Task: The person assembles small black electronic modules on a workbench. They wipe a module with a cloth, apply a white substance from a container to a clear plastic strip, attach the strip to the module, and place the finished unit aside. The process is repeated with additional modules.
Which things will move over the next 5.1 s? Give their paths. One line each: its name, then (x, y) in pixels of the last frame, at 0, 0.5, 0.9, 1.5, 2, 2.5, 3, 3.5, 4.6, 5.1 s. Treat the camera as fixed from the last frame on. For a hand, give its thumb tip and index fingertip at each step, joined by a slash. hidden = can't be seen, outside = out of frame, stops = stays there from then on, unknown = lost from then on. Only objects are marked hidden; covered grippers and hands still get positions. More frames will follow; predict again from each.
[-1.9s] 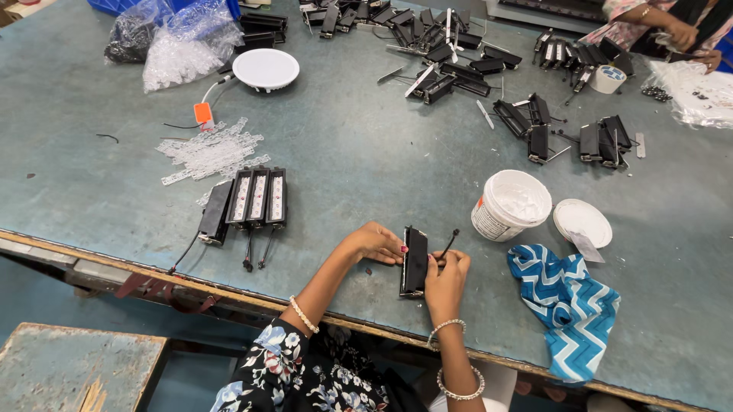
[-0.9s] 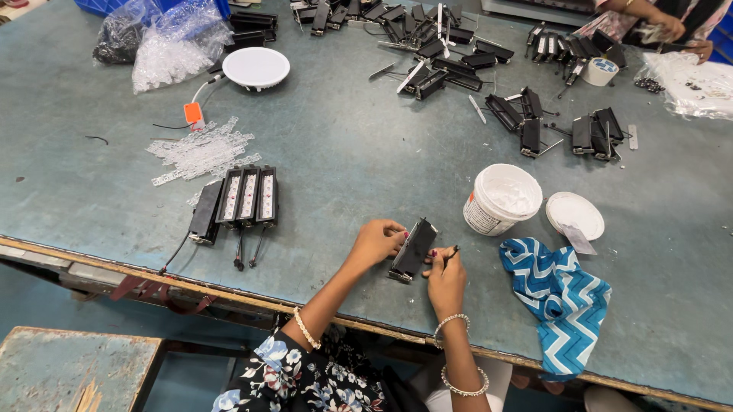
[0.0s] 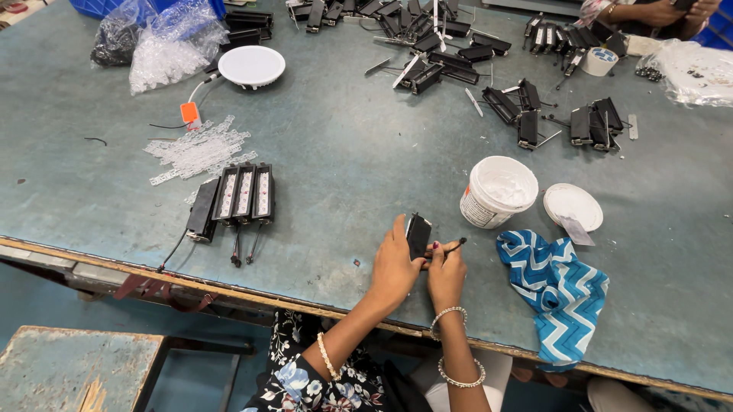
black LED module with cable: (417, 238) (420, 238) (421, 238) (430, 241) (430, 243) (432, 244) (430, 241) (432, 246) (459, 285) (617, 309)
left hand: (423, 261)/(399, 214) (428, 259)/(410, 213) (430, 259)/(409, 214) (423, 265)/(411, 217) (426, 265)/(414, 221) (424, 266)/(415, 217) (426, 263)/(405, 216) (426, 268)/(401, 216) (338, 229)/(356, 232) (484, 287)/(484, 261)
right hand: (437, 244)/(438, 252) (436, 243)/(438, 250) (437, 244)/(438, 251) (443, 248)/(446, 253) (432, 262)/(436, 260) (441, 266)/(444, 254) (443, 264)/(444, 263) (454, 260)/(457, 257) (486, 318)/(502, 286) (628, 356)/(673, 347)

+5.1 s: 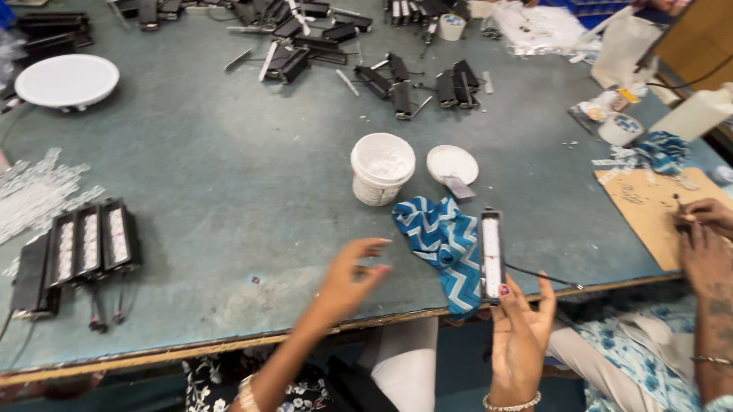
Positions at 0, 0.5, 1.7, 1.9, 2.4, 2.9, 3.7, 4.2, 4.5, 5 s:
black LED module with cable: (493, 256) (519, 288) (460, 266) (458, 266) (468, 264) (446, 257) (557, 215) stops
blue and white zigzag cloth: (444, 246) (451, 254) (423, 269) (425, 264) (416, 254) (421, 266) (421, 267) (374, 269) (262, 279) (239, 278)
left hand: (384, 268)/(381, 243) (454, 265)/(448, 248) (445, 307)/(450, 300) (441, 298)/(447, 271) (427, 277)/(422, 264) (438, 273)/(431, 270) (421, 264)/(417, 260) (365, 265)/(359, 272) (247, 258)/(240, 270) (230, 260)/(220, 270)
right hand: (509, 294)/(539, 274) (541, 325)/(572, 315) (458, 291)/(504, 278) (468, 289)/(500, 279) (476, 292)/(500, 283) (454, 287)/(477, 274) (449, 270)/(471, 243) (370, 294)/(366, 285) (311, 303)/(317, 280) outside

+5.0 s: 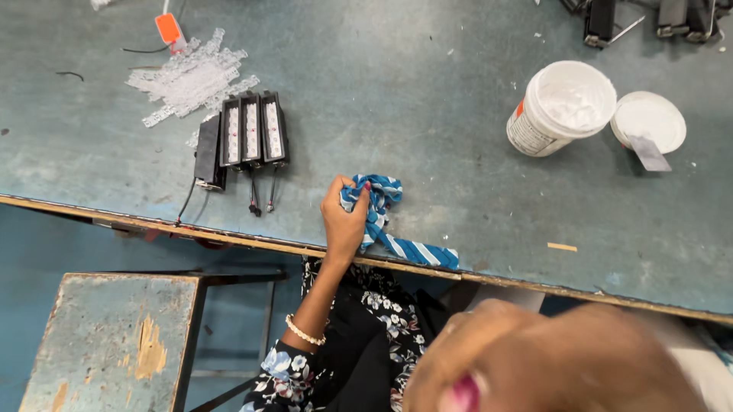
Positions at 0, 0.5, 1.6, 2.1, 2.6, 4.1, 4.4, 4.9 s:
blue and white zigzag cloth: (378, 208) (376, 209) (627, 243) (630, 234) (633, 226) stops
black module housing: outside outside outside outside outside (400, 162) (408, 168) (432, 193)
black module housing with wired strip: outside outside outside outside outside (407, 115) stops
thin white strip: outside outside outside outside outside (368, 162) (376, 172) (409, 204)
left hand: (365, 185)/(356, 193) (369, 183)/(359, 192) (431, 56)/(423, 49) outside outside (381, 177)/(373, 166) (388, 184)/(380, 170) (421, 216)/(412, 200)
right hand: outside/(436, 408) (342, 405)/(319, 369) (650, 230)/(669, 240) unknown

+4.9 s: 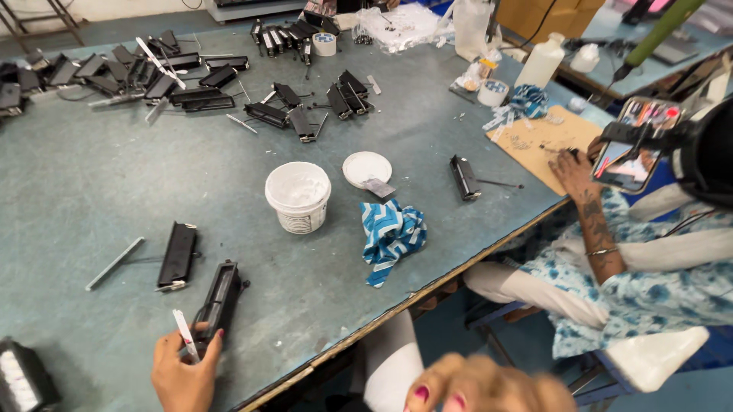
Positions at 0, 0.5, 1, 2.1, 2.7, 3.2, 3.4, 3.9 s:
black module housing: (218, 307) (287, 292) (272, 297) (287, 304) (288, 298) stops
thin white strip: (186, 334) (247, 322) (220, 323) (208, 344) (217, 337) stops
flat gray scraper: (379, 188) (379, 188) (379, 188) (379, 188) (379, 188) (380, 186) (375, 162) (303, 171)
left hand: (220, 334)/(202, 325) (282, 330)/(259, 313) (244, 327)/(247, 320) (228, 342)/(241, 318) (234, 339)/(247, 313) stops
right hand: (633, 407)/(534, 334) (311, 302)/(332, 253) (275, 324)/(278, 295) (307, 323)/(299, 321) (376, 223)/(373, 219) (373, 190)/(386, 192) (371, 163)/(378, 163) (300, 170)/(298, 159)

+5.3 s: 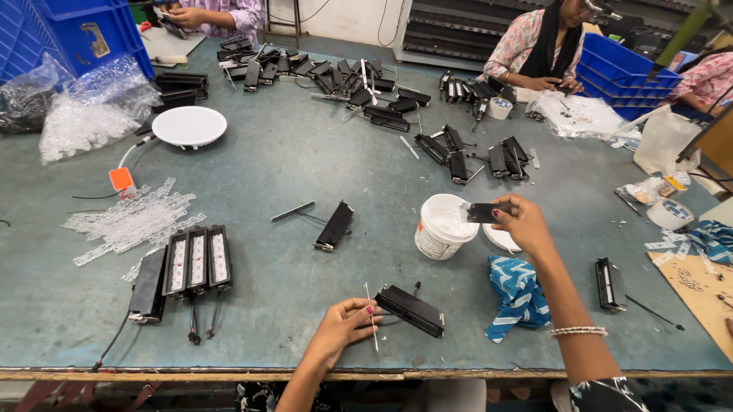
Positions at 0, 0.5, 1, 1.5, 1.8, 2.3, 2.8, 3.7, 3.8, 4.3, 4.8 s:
thin white strip: (371, 316) (376, 312) (383, 319) (384, 318) (384, 319) (388, 325) stops
flat gray scraper: (483, 213) (474, 262) (411, 327) (406, 337) (407, 342) (405, 330) (405, 333) (417, 354) (420, 351) (419, 352) (408, 331)
left hand: (369, 307)/(375, 305) (366, 310)/(374, 299) (373, 315)/(380, 304) (376, 315)/(384, 306) (376, 315)/(385, 307) (379, 316)/(389, 309) stops
right hand: (495, 213)/(492, 205) (492, 269)/(488, 258) (436, 344)/(426, 328) (418, 362)/(412, 340) (421, 379)/(412, 352) (429, 350)/(419, 330) (428, 349)/(418, 334) (444, 371)/(435, 359) (447, 366)/(438, 354) (446, 369)/(436, 356) (435, 347)/(422, 333)

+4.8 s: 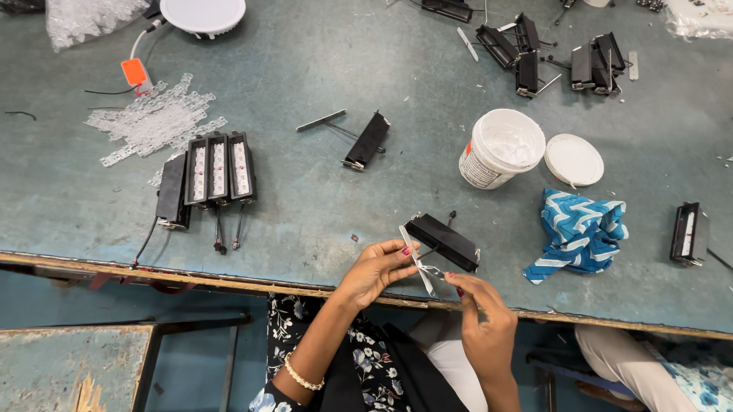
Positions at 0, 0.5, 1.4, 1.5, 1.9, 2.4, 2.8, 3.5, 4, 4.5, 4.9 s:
thin white strip: (417, 261) (417, 261) (413, 254) (412, 255) (407, 258) (412, 265) (410, 266) (410, 271) (408, 272) (410, 275) (408, 268)
flat gray scraper: (438, 274) (444, 255) (413, 239) (413, 241) (407, 249) (415, 256) (405, 249) (412, 270) (419, 270) (404, 263) (455, 270)
left hand: (406, 249)/(416, 246) (406, 251)/(416, 241) (401, 246)/(411, 235) (397, 245)/(410, 236) (381, 239)/(401, 237) (384, 237)/(401, 236) (380, 239)/(400, 238) (385, 240)/(400, 242) (382, 242)/(397, 243) (381, 246)/(397, 244) (382, 239)/(397, 238)
right hand: (465, 292)/(452, 276) (474, 276)/(464, 257) (425, 266)/(420, 246) (424, 270)/(419, 248) (423, 288)/(410, 262) (436, 284)/(425, 264) (429, 274)/(413, 258) (439, 298)/(421, 282) (452, 295)/(432, 277) (436, 290)/(415, 271) (478, 279)/(476, 260)

